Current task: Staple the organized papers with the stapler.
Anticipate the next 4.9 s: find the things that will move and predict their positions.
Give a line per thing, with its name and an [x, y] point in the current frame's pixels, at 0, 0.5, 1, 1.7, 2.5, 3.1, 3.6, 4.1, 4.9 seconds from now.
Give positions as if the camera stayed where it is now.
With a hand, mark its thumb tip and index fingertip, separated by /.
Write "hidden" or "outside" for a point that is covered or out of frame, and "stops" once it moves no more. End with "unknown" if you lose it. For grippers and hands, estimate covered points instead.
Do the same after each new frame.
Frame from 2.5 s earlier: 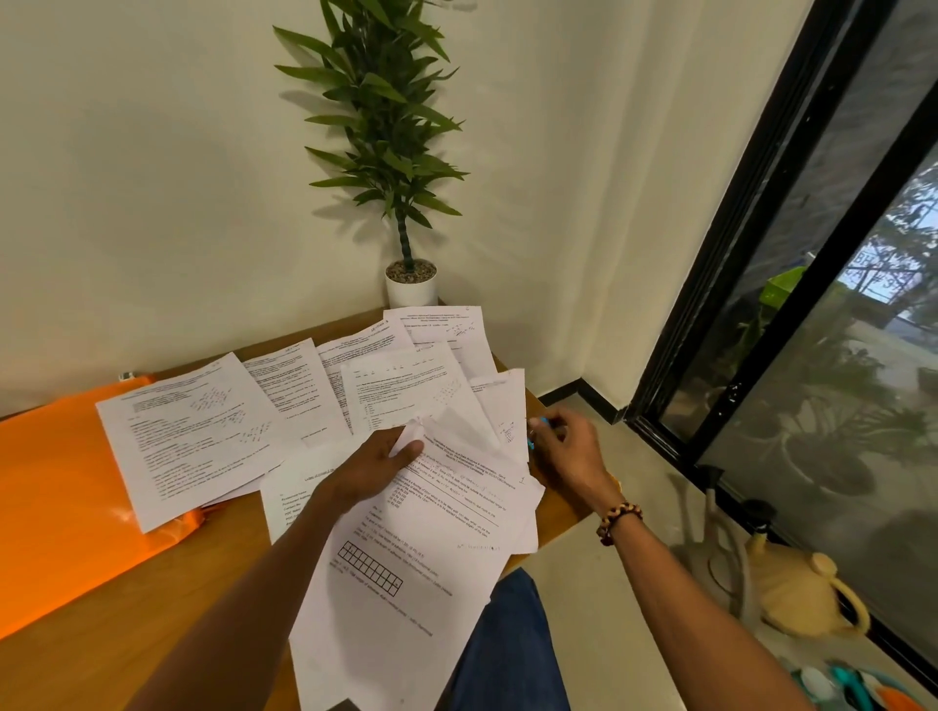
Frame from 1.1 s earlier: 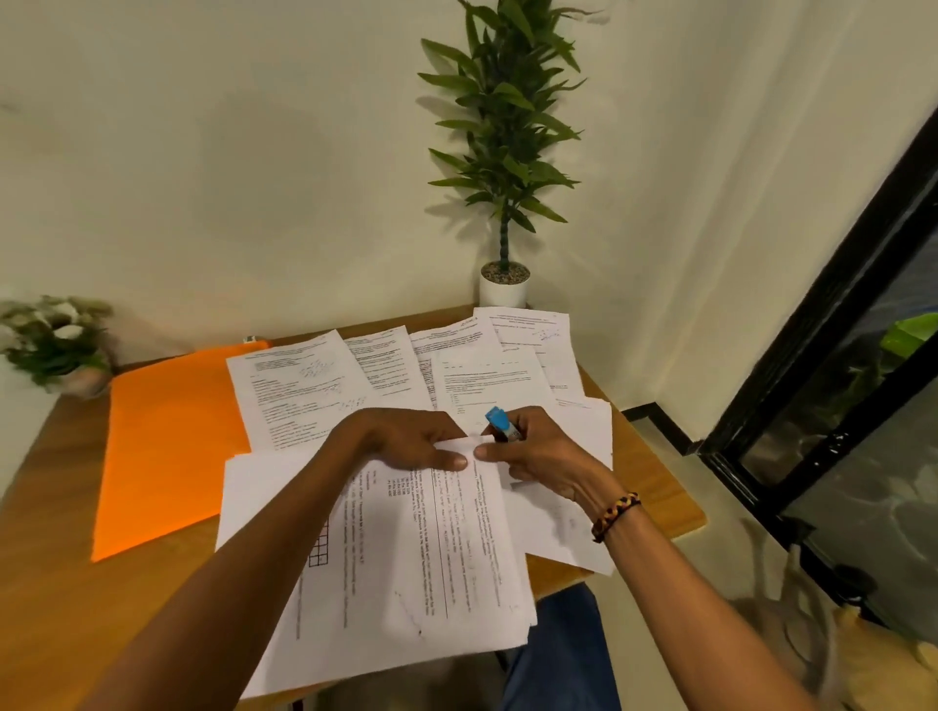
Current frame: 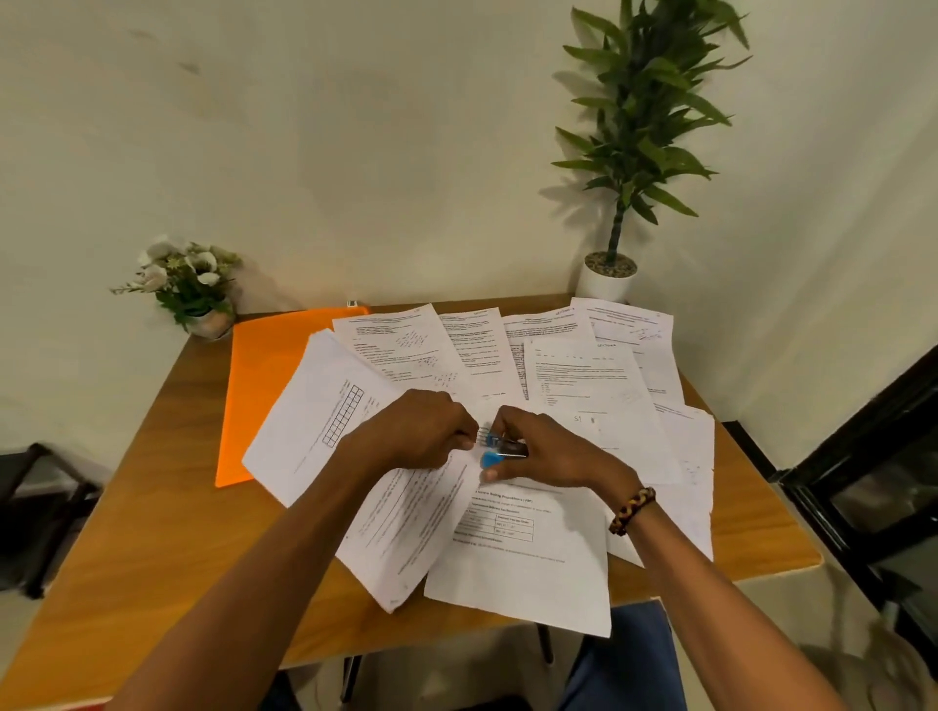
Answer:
small blue and silver stapler: [500, 449] [498, 470] [496, 470] [497, 450] [393, 433] [281, 377] [278, 379] [246, 426] [256, 432]
paper stack with a printed grid: [366, 469] [379, 468] [378, 478] [354, 480] [283, 521] [247, 499] [254, 496] [256, 501] [231, 483]
left hand: [470, 435]/[471, 438] [473, 453]/[476, 450] [470, 459]/[475, 453] [455, 433]/[453, 438] [280, 385]/[275, 405] [123, 431]/[142, 434] [121, 437]/[133, 440] [144, 436]/[123, 426] [326, 405]/[327, 394]
right hand: [480, 473]/[497, 445] [482, 495]/[493, 472] [476, 492]/[500, 476] [474, 477]/[487, 453] [359, 457]/[384, 447] [251, 382]/[270, 385] [258, 393]/[278, 370] [220, 445]/[246, 408] [336, 445]/[340, 411]

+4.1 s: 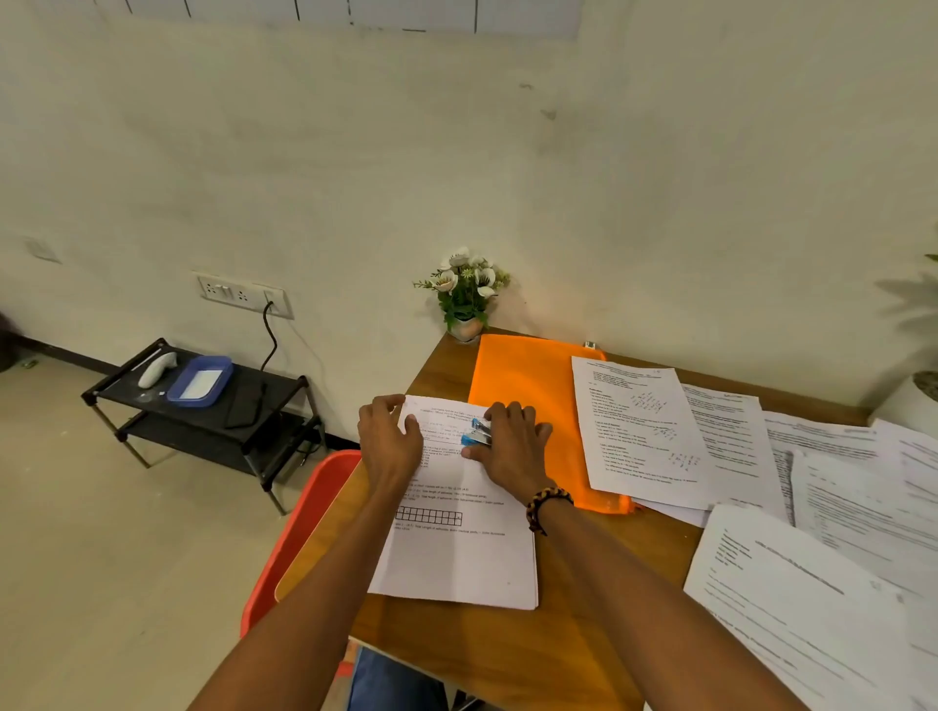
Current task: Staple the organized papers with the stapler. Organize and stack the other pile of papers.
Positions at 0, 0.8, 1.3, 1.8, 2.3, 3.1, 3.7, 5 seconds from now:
paper stack with a printed grid: [457, 501] [431, 436] stops
printed letter pages with a table: [791, 623] [791, 623] [791, 623] [791, 623] [791, 623] [791, 623] [791, 623] [863, 634]
lightly printed sheet: [872, 528] [872, 528] [872, 528] [872, 528] [872, 528] [872, 528] [872, 528] [920, 525]
printed sheet with blue scribbles: [640, 431] [640, 431] [655, 425] [645, 440] [621, 449] [608, 451] stops
left hand: [413, 415]/[400, 401] [571, 447]/[572, 436] [619, 424]/[618, 420] [649, 469]/[650, 432] [689, 450]/[696, 423] [775, 473]/[784, 451] [851, 519]/[831, 511] [897, 544]/[887, 536]
right hand: [462, 445]/[489, 419] [564, 490]/[575, 456] [627, 473]/[620, 470] [655, 461]/[649, 475] [682, 477]/[686, 459] [809, 481]/[809, 476] [936, 558]/[911, 545] outside

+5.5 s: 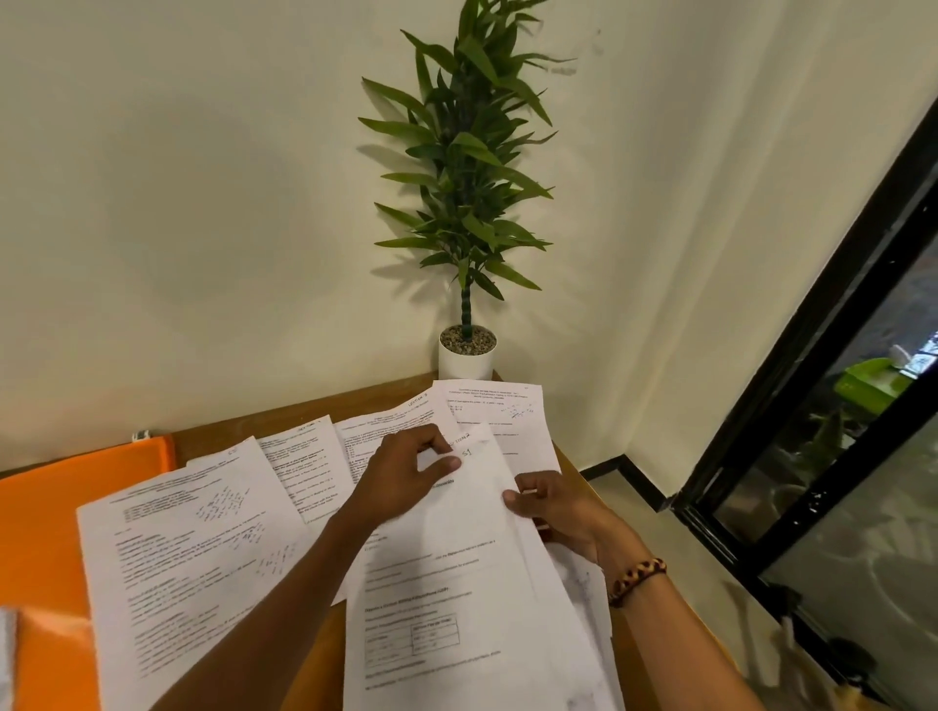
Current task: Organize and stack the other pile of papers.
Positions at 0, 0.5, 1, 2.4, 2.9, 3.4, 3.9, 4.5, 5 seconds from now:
printed letter pages with a table: [454, 586] [439, 579] [429, 572] [426, 569] [312, 542] [288, 549] [216, 614] [215, 577] [201, 687]
densely printed sheet with bold text: [388, 422] [388, 422] [396, 423] [421, 322] [318, 320] hidden hidden hidden hidden
left hand: [461, 459]/[451, 458] [432, 455]/[430, 453] [419, 454]/[421, 459] [393, 393]/[395, 401] [282, 361]/[282, 363] [253, 354]/[254, 368] [197, 382]/[112, 316] [200, 512]/[214, 497] [161, 461]/[78, 378]
right hand: [500, 499]/[506, 511] [463, 497]/[456, 482] [452, 435]/[466, 428] [499, 333]/[503, 343] [375, 377]/[381, 395] [316, 419]/[332, 417] [312, 453]/[309, 433] [294, 532]/[310, 499] [290, 560]/[310, 537]

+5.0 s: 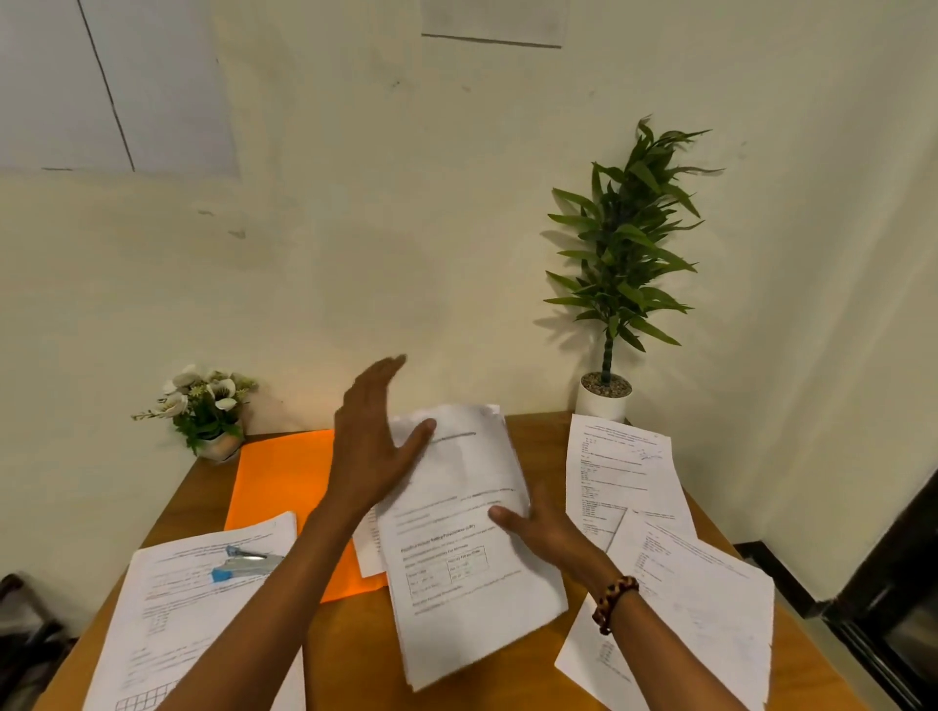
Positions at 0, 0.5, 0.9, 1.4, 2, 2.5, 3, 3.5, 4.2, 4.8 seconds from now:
printed letter pages with a table: [466, 540] [437, 601] [428, 601] [421, 611] [458, 572] [471, 538] [458, 539] [419, 586] [406, 568] [418, 571]
densely printed sheet: [474, 466] [474, 466] [480, 489] [483, 480] [516, 417] [489, 413] hidden hidden hidden hidden
printed sheet with blue scribbles: [368, 545] [368, 545] [368, 545] [368, 545] [368, 545] [368, 545] [368, 545] [368, 545] [410, 450] [436, 449]
left hand: [430, 420]/[402, 363] [438, 475]/[434, 493] [437, 487]/[429, 504] [437, 514]/[435, 517] [457, 448]/[454, 468] [445, 409]/[445, 416] [432, 419]/[421, 437] [411, 468]/[411, 480] [407, 463]/[407, 467] [423, 458]/[424, 457]
right hand: [488, 505]/[501, 493] [455, 540]/[459, 537] [506, 491]/[510, 496] [506, 484]/[505, 495] [591, 421]/[587, 435] [536, 459]/[546, 479] [478, 472]/[484, 465] [445, 492]/[449, 511] [426, 463]/[460, 446] [463, 482]/[456, 479]

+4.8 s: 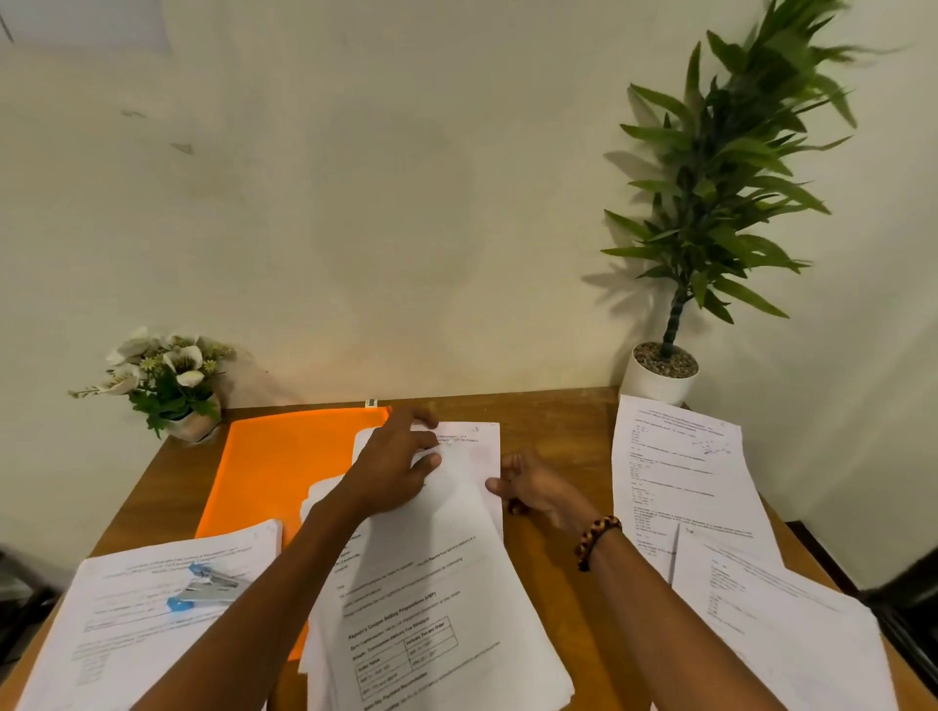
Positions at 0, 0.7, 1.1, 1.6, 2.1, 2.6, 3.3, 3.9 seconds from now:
printed letter pages with a table: [432, 601] [471, 642] [503, 700] outside outside outside [682, 651] [677, 611]
printed question sheet with pen marks: [683, 481] [683, 481] [683, 481] [683, 481] [683, 481] [683, 481] [689, 460] [691, 452]
worn printed sheet with handwriting: [777, 630] [777, 630] [777, 630] outside outside outside [815, 698] [815, 698]
left hand: [439, 455]/[439, 452] [505, 485]/[506, 499] [580, 532]/[579, 527] [710, 616]/[697, 616] [778, 652]/[775, 652] [763, 637]/[753, 632] [740, 534]/[729, 536] [723, 482]/[709, 489]
right hand: [488, 484]/[480, 479] [513, 497]/[506, 477] [572, 552]/[578, 523] [761, 637]/[769, 637] outside/[793, 688] [813, 691]/[803, 661] [740, 479]/[768, 487] [737, 441]/[751, 444]

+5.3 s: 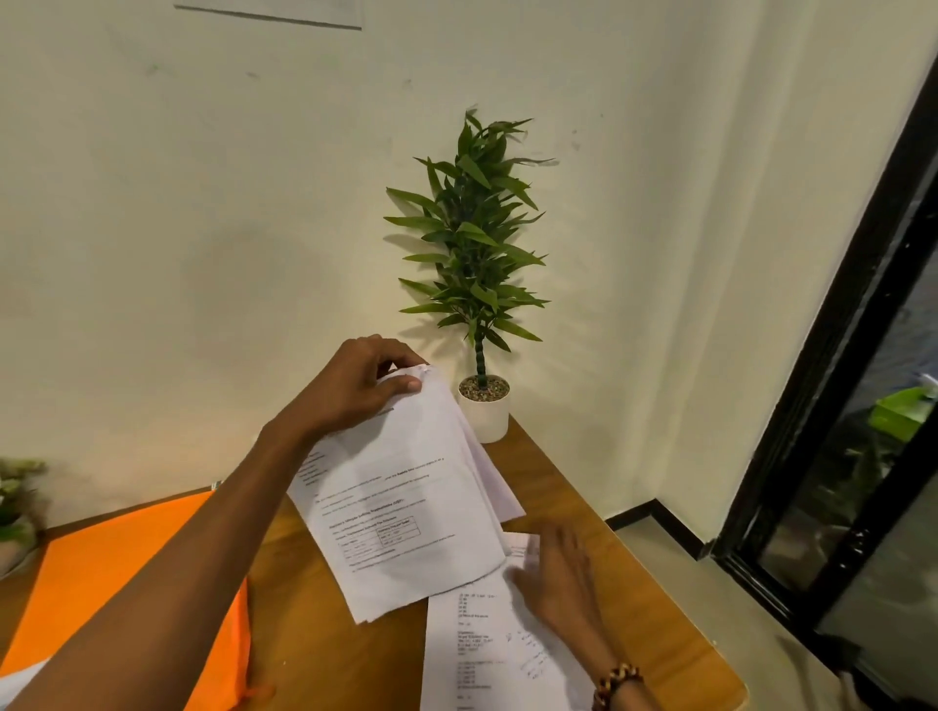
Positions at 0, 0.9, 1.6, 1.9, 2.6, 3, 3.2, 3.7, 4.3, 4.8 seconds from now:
printed letter pages with a table: [399, 495] [405, 660] [453, 668] [461, 654] [405, 516] [406, 513] [415, 502] [408, 506] [341, 560] [301, 572]
worn printed sheet with handwriting: [498, 638] [548, 660] hidden hidden hidden hidden hidden hidden hidden hidden
left hand: [419, 381]/[426, 371] [475, 512]/[476, 515] [476, 520]/[475, 475] [450, 533]/[448, 515] [357, 513]/[345, 503] [349, 513]/[342, 495] [355, 511]/[355, 494] [358, 534]/[357, 509] [300, 561]/[292, 533] [257, 544]/[269, 525]
right hand: [505, 561]/[527, 530] [536, 554]/[548, 557] [471, 550]/[467, 525] [453, 539]/[463, 524] [458, 510]/[469, 480] [472, 504]/[480, 483] [463, 504]/[471, 484] [456, 512]/[474, 504] [393, 593]/[409, 560] [343, 522]/[347, 489]

